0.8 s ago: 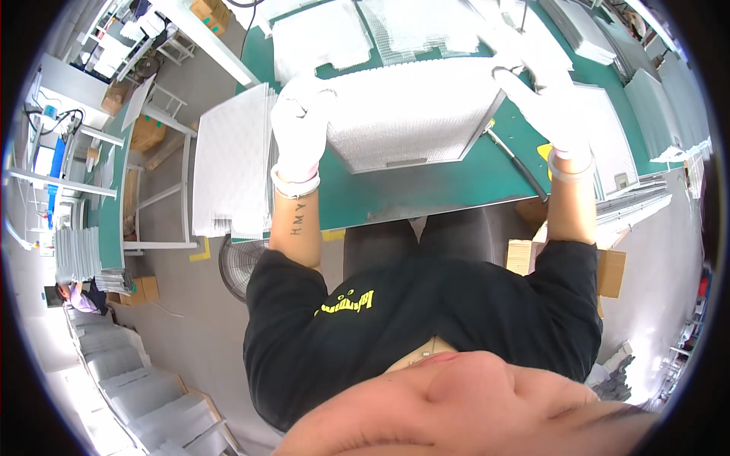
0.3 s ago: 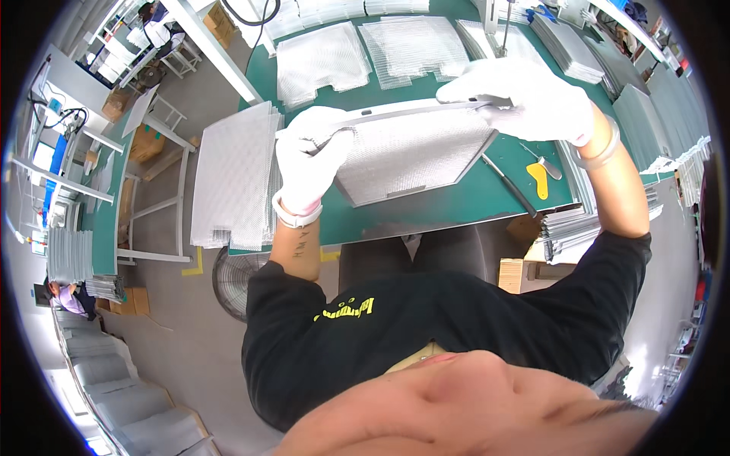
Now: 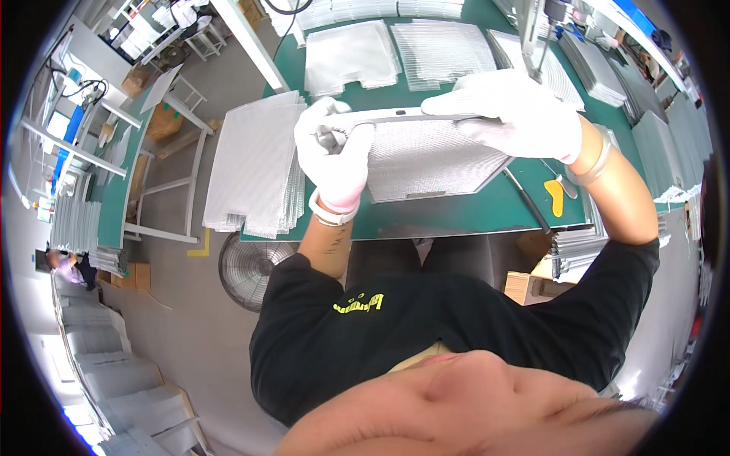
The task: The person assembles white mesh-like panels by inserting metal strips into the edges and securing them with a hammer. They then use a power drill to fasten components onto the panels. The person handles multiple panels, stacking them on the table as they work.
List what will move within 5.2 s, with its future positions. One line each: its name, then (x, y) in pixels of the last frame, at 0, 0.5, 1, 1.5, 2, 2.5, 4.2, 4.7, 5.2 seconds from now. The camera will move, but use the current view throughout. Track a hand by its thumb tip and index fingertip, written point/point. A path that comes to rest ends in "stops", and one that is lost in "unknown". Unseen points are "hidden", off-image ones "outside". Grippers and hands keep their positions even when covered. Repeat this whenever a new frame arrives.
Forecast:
metal-framed mesh filter panel: (428, 156) (421, 147) (421, 149) (432, 143) (378, 142) (387, 143) (399, 129) (396, 126) (378, 134)
small mallet with black handle: (524, 193) (524, 193) (524, 193) (524, 193) (536, 181) (555, 174) (521, 181) stops
orange power drill with gray screw feeder: (536, 28) (536, 28) (536, 28) (536, 28) (536, 28) (536, 28) (508, 52) (479, 53) (441, 64)
left hand: (370, 125)/(329, 101) (358, 118)/(332, 100) (344, 123)/(323, 99) (338, 112)/(332, 93) (471, 153)/(492, 144) (480, 151)/(467, 139) (498, 140)/(484, 140) (493, 142)/(491, 138) (496, 146)/(491, 138)
right hand: (467, 125)/(433, 106) (470, 118)/(433, 98) (467, 124)/(431, 103) (530, 158)/(534, 141) (535, 208)/(535, 188) (578, 201)/(578, 162) outside outside outside

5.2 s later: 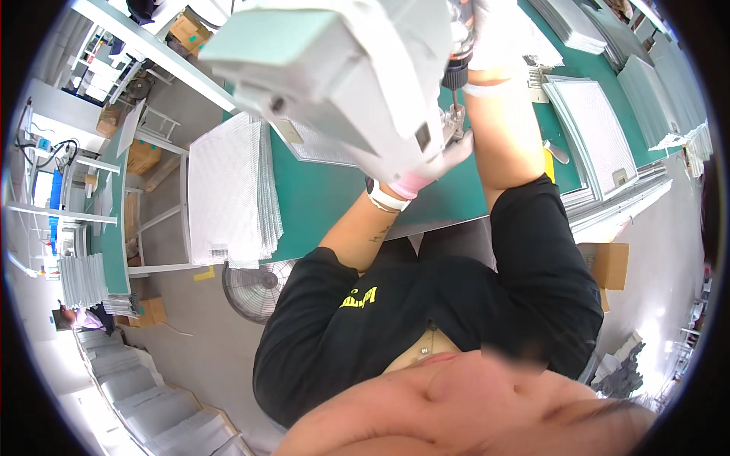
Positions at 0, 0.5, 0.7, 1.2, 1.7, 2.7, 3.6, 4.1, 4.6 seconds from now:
metal-framed mesh filter panel: (331, 146) (323, 146) (320, 146) (360, 205) (381, 219) (449, 256) (366, 232) (458, 261) (449, 253)
orange power drill with gray screw feeder: (371, 63) (396, 97) (423, 83) (421, 80) (421, 85) (410, 151) (487, 181) (458, 122) (548, 15)
left hand: (465, 131)/(457, 125) (460, 139)/(449, 132) (451, 141)/(442, 129) (377, 284)/(370, 279) (347, 175)/(333, 165) (435, 246)/(424, 234) (443, 242)/(444, 225) (443, 251)/(435, 239) (437, 233)/(431, 215)
right hand: outside (461, 7)/outside outside outside outside (559, 48)/(477, 20) (519, 155)/(497, 134) (511, 93)/(491, 75) (570, 50)/outside

